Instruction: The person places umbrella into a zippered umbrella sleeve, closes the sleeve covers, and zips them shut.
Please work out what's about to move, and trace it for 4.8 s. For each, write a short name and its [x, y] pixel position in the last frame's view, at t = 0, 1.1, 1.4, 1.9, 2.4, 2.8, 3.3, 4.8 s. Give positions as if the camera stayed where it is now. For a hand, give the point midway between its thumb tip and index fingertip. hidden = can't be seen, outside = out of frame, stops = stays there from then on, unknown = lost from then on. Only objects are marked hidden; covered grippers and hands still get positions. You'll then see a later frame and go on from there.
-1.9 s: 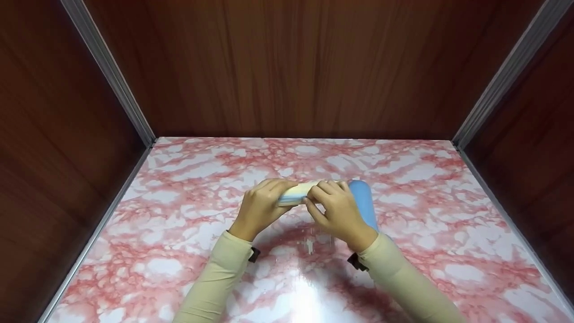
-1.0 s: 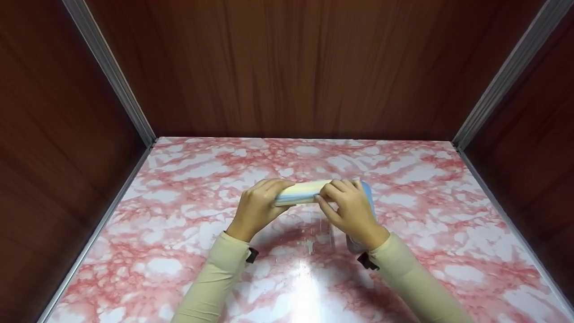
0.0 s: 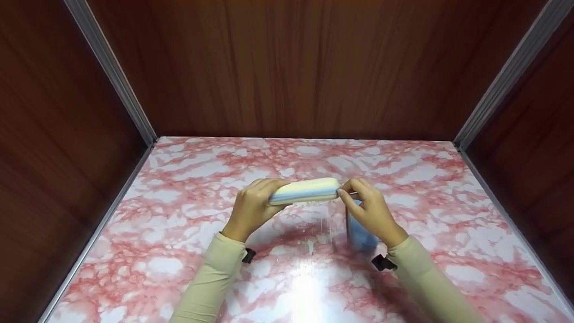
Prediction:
pale yellow zippered case with blue zipper: [303, 191] [304, 190] [307, 193] [308, 196] [310, 197] [313, 198] [314, 198] [310, 194]
left hand: [294, 190] [295, 190] [298, 193] [300, 196] [302, 196] [309, 196] [317, 197] [308, 190]
right hand: [345, 191] [350, 185] [340, 188] [337, 194] [335, 196] [328, 198] [322, 197] [326, 204]

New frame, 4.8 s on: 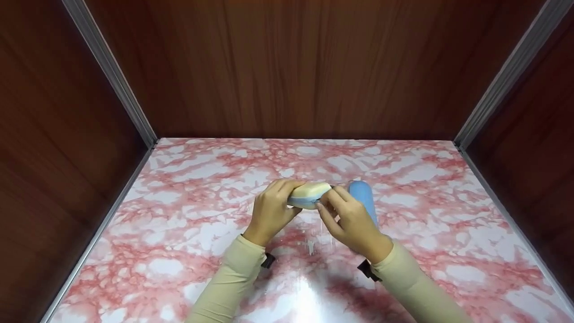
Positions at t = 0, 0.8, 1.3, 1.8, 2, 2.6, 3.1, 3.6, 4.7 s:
right hand: [325, 205] [334, 196] [331, 198] [333, 199] [334, 198] [332, 198] [334, 193] [333, 195] [331, 183]

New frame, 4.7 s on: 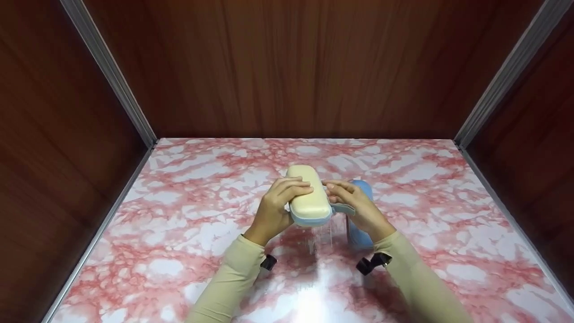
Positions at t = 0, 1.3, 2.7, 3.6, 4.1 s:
pale yellow zippered case with blue zipper: [308, 194] [313, 190] [304, 211] stops
left hand: [315, 196] [302, 186] [300, 200] [299, 203] [295, 201]
right hand: [331, 182] [330, 178] [317, 200] [317, 204] [320, 203]

